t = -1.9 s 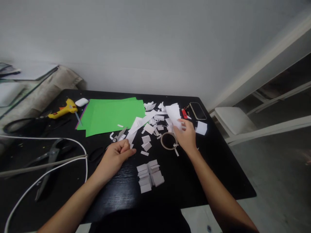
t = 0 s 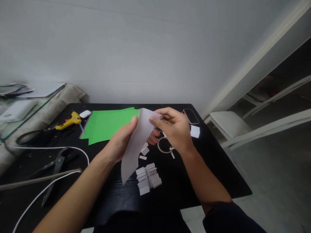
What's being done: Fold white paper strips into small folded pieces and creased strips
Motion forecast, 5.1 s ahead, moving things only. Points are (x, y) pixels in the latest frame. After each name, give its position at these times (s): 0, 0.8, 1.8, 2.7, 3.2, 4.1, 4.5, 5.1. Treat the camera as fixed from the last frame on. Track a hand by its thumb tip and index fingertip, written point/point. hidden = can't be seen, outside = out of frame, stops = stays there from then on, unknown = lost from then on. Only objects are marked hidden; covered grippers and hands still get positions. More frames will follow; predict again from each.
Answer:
long white paper strip: (138, 142) (136, 143) (128, 150) (128, 152) (129, 152) (127, 153) (127, 153) (125, 156)
left hand: (138, 115)/(157, 134) (153, 128)/(152, 128) (144, 125)/(141, 130) (146, 128)/(143, 137) (145, 132)/(143, 138) stops
right hand: (149, 119)/(152, 116) (150, 121)/(151, 116) (146, 128)/(146, 122) (146, 134)/(145, 128) (148, 134)/(145, 130) stops

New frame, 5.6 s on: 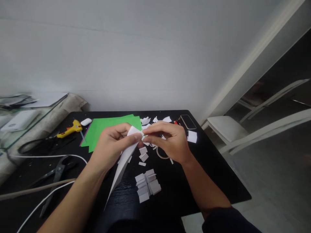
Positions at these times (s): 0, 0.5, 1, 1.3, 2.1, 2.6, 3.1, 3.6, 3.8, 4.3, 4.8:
long white paper strip: (125, 159) (129, 156) (133, 152) (135, 153) (137, 154) (139, 145) (143, 116) (152, 155) stops
left hand: (142, 134)/(139, 141) (143, 130)/(141, 141) (140, 129)/(139, 134) (141, 127)/(140, 133) (147, 133)/(143, 141) (146, 135)/(142, 141) (129, 120)/(127, 122) (148, 150)/(148, 152) (150, 146)/(146, 151) (149, 142)/(145, 149) (149, 141)/(146, 149)
right hand: (144, 140)/(144, 133) (145, 135)/(146, 138) (146, 132)/(148, 135) (148, 130)/(150, 134) (147, 125)/(149, 131) (157, 116)/(157, 123) (176, 106)/(173, 113) (140, 146)/(140, 127) (140, 142)/(142, 132) (144, 135)/(147, 127) (144, 135)/(147, 127)

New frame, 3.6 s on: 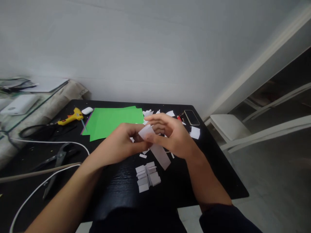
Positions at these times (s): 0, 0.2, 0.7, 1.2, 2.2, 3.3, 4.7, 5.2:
long white paper strip: (156, 149) (159, 151) (156, 148) (158, 149) (164, 158) (164, 158) (156, 148) (157, 144)
left hand: (152, 143)/(151, 145) (154, 140)/(150, 144) (153, 134)/(148, 142) (153, 134)/(150, 142) (147, 134)/(151, 131) (146, 135)/(152, 128) (141, 125)/(139, 129) (140, 123)/(138, 126)
right hand: (145, 139)/(145, 119) (145, 134)/(147, 124) (150, 127)/(152, 119) (149, 127)/(152, 119) (150, 133)/(151, 125) (150, 134)/(152, 124) (149, 123)/(151, 122) (148, 124)/(148, 127)

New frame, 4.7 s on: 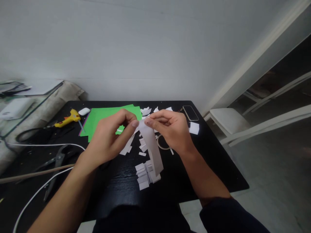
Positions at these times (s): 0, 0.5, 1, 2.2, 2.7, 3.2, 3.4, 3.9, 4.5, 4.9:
long white paper strip: (152, 146) (153, 142) (140, 174) (136, 186) (134, 184) (134, 184) (134, 183) (137, 172) stops
pleated folded white paper piece: hidden hidden hidden (157, 171) (161, 171) (163, 162) (163, 144) stops
left hand: (136, 124)/(134, 127) (135, 121)/(133, 125) (120, 153)/(115, 161) (122, 180)/(123, 181) (122, 178)/(122, 179) (121, 177)/(122, 178) (121, 177)/(122, 177) (125, 170)/(127, 168) (128, 182)/(137, 173) (131, 185)/(139, 173)
right hand: (143, 121)/(146, 120) (143, 122)/(143, 125) (141, 173)/(144, 179) (157, 164)/(153, 159) (161, 157)/(162, 155) (164, 151)/(162, 146) (172, 136)/(172, 131) (143, 177)/(134, 173) (146, 177)/(138, 174) (151, 178)/(142, 173)

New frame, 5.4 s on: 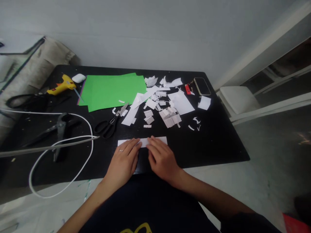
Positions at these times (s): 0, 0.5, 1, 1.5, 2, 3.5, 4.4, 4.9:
left hand: (136, 153)/(143, 143) (137, 151)/(142, 144) (136, 151)/(142, 143) (136, 150)/(141, 143) (136, 151)/(140, 144) (125, 153)/(122, 140) stops
right hand: (152, 151)/(144, 145) (163, 148)/(158, 141) (141, 152)/(137, 143) (161, 146)/(156, 142) (140, 153)/(133, 140) (130, 147)/(132, 144) (146, 135)/(149, 139) (172, 132)/(173, 140)

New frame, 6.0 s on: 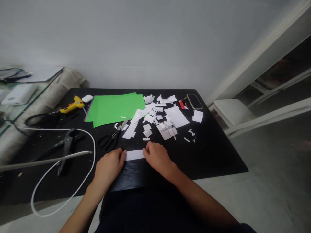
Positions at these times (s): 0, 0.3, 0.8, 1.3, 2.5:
left hand: (125, 152)/(121, 160) (116, 153)/(113, 160) (115, 153)/(113, 161) (115, 154)/(113, 162) (116, 155)/(112, 164)
right hand: (145, 149)/(146, 151) (144, 148)/(146, 151) (144, 148)/(147, 151) (159, 147)/(159, 148) (142, 152)/(143, 155)

